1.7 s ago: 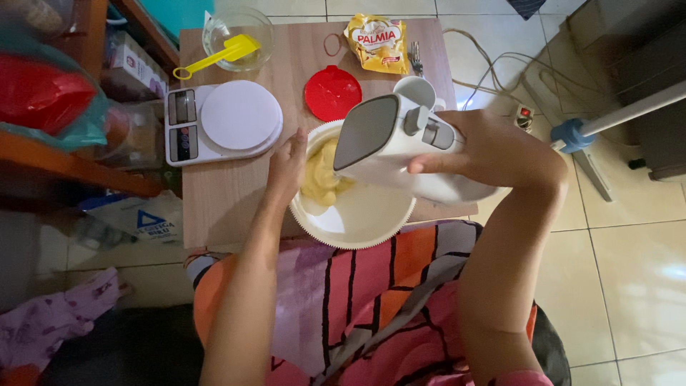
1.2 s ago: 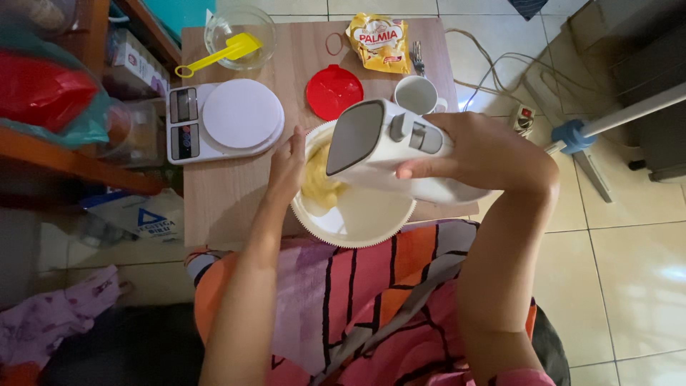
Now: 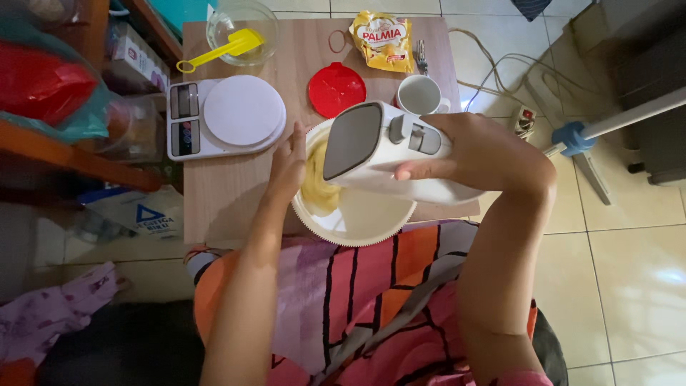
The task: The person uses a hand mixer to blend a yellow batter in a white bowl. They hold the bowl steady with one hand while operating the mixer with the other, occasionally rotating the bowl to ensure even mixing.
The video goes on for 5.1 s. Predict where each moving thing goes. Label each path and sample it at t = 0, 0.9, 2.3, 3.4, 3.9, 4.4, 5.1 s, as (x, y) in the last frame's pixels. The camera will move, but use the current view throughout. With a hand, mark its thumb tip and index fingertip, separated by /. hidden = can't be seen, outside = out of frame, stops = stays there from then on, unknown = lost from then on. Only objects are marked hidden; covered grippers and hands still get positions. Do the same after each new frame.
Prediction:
left hand: (297, 123)/(317, 126) (297, 123)/(313, 128) (298, 117)/(308, 125) (296, 119)/(311, 127) (299, 118)/(307, 126) (299, 193)/(294, 174) (277, 162)/(289, 183)
right hand: (394, 175)/(410, 140) (393, 183)/(406, 146) (396, 147)/(422, 149) (392, 143)/(425, 150) (392, 145)/(422, 151) (399, 138)/(439, 163) (396, 157)/(407, 150)

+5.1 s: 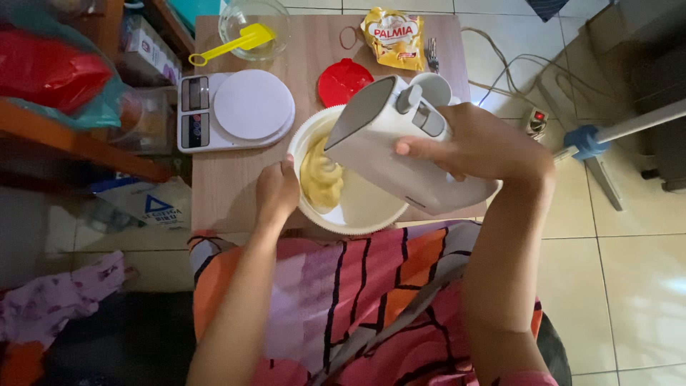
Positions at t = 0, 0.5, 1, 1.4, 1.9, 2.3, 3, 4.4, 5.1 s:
white electric hand mixer: (407, 148) (409, 141) (416, 140) (426, 141) (428, 140) (433, 144) (418, 142) (408, 140) (420, 136)
white plastic mixing bowl: (350, 170) (350, 168) (356, 169) (353, 167) (346, 163) (347, 169) (346, 172) (346, 173) (337, 163)
left hand: (284, 156)/(295, 178) (294, 129)/(300, 140) (298, 132)/(305, 143) (300, 180)/(288, 182) (286, 152)/(281, 146) (299, 130)/(300, 125) (303, 123)/(306, 122) (266, 131)/(286, 139) (278, 163)/(276, 165)
right hand: (403, 153)/(415, 147) (401, 144)/(442, 163) (401, 137)/(450, 158) (422, 135)/(465, 165) (419, 132)/(467, 163) (419, 131)/(479, 159) (401, 133)/(436, 140) (406, 137)/(435, 152) (417, 123)/(450, 150)

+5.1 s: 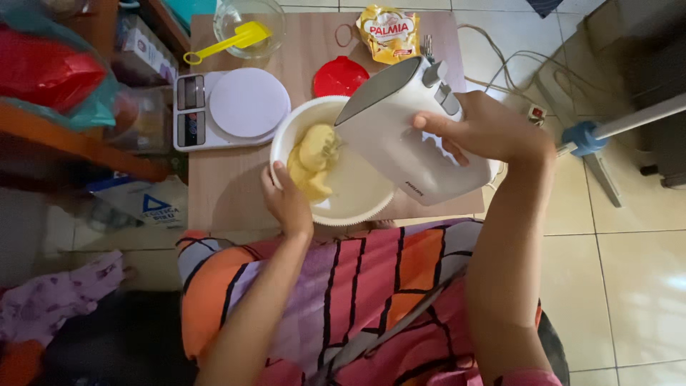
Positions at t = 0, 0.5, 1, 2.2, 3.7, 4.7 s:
white electric hand mixer: (414, 132) (422, 133) (430, 128) (429, 127) (420, 135) (408, 141)
white plastic mixing bowl: (333, 161) (343, 160) (343, 170) (336, 174) (346, 169) (345, 172)
left hand: (274, 161)/(272, 163) (288, 135)/(290, 129) (308, 118)/(314, 119) (284, 194)/(266, 185) (301, 125)/(300, 128) (277, 137)/(291, 134)
right hand: (411, 119)/(444, 147) (418, 119)/(479, 161) (424, 116)/(471, 143) (419, 103)/(472, 131) (403, 121)/(462, 126) (390, 122)/(429, 132)

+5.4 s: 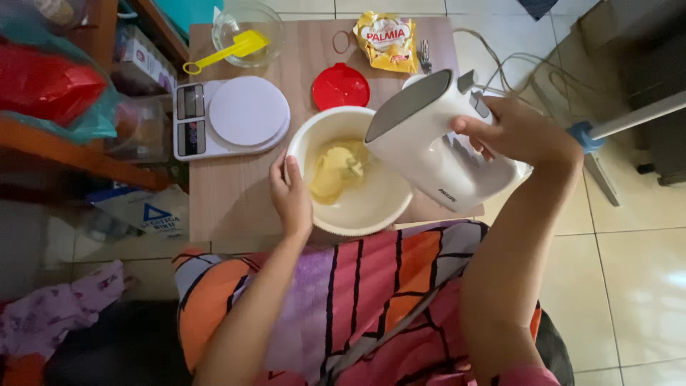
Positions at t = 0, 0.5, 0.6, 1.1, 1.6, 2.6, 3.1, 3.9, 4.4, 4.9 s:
white electric hand mixer: (442, 143) (443, 137) (439, 137) (415, 134) (394, 140) (363, 129) (399, 145) (408, 144) (418, 136) (421, 129)
white plastic mixing bowl: (349, 172) (361, 178) (361, 178) (359, 178) (357, 179) (363, 176) (353, 173) (338, 161) (344, 165) (342, 176)
left hand: (289, 161)/(287, 154) (295, 135)/(303, 135) (294, 134)/(310, 133) (289, 133)/(309, 134) (293, 130)/(310, 125) (288, 130)/(316, 133) (311, 200)/(290, 189) (274, 161)/(267, 148) (284, 142)/(286, 127) (295, 137)/(301, 124)
right hand: (447, 120)/(492, 152) (445, 117)/(485, 141) (440, 119)/(478, 134) (417, 122)/(442, 125) (365, 138)/(401, 120) (323, 110)/(381, 111) (385, 119)/(422, 130) (405, 124)/(433, 148) (413, 118)/(451, 148) (417, 104)/(457, 137)

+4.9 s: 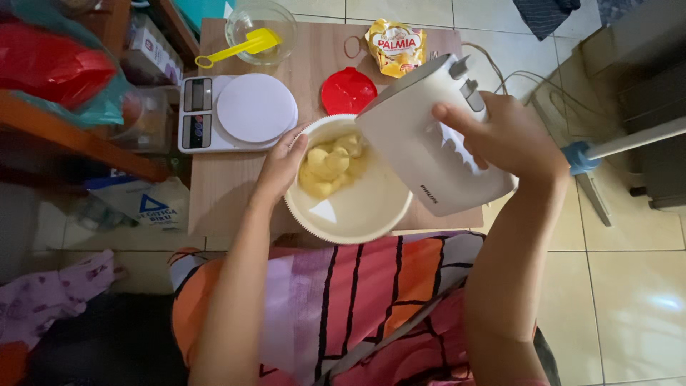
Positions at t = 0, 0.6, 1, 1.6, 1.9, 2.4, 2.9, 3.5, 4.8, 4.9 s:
white electric hand mixer: (433, 137) (418, 140) (410, 146) (410, 151) (411, 150) (416, 147) (433, 145) (423, 126) (416, 141) (419, 141)
white plastic mixing bowl: (347, 179) (348, 184) (349, 180) (351, 173) (351, 168) (345, 164) (344, 179) (346, 185) (341, 181) (338, 178)
left hand: (303, 137)/(309, 124) (306, 135)/(315, 122) (308, 133)/(316, 121) (295, 131)/(294, 129) (305, 182)/(286, 178) (292, 162)/(284, 156) (303, 139)/(303, 126) (310, 135)/(314, 129) (280, 189)/(270, 174) (274, 178)/(267, 163)
right hand: (431, 112)/(469, 148) (419, 127)/(452, 144) (405, 140)/(433, 161) (401, 139)/(441, 168) (408, 140)/(445, 174) (416, 133)/(443, 162) (440, 120)/(461, 152) (426, 115)/(463, 111) (410, 109)/(448, 135) (416, 111)/(442, 130)

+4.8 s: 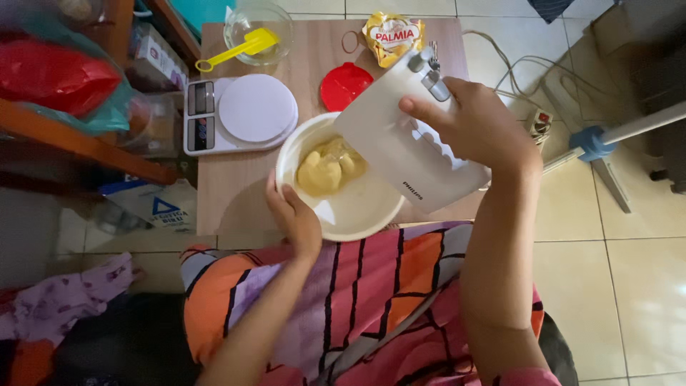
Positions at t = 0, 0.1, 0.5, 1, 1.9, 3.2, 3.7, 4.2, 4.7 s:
white electric hand mixer: (409, 133) (413, 133) (428, 128) (428, 134) (373, 151) (409, 146) (416, 142) (410, 146) (418, 143)
left hand: (282, 188)/(272, 173) (276, 177)/(269, 163) (286, 139)/(289, 128) (298, 133)/(303, 124) (293, 126)/(295, 150) (290, 159)/(284, 146) (307, 140)/(307, 125) (308, 133)/(307, 126) (306, 206)/(272, 197)
right hand: (401, 102)/(442, 126) (407, 103)/(436, 121) (422, 106)/(453, 118) (421, 117)/(454, 124) (343, 169)/(393, 139) (396, 139)/(430, 149) (399, 144)/(433, 143) (408, 148)/(430, 149) (418, 132)/(455, 157)

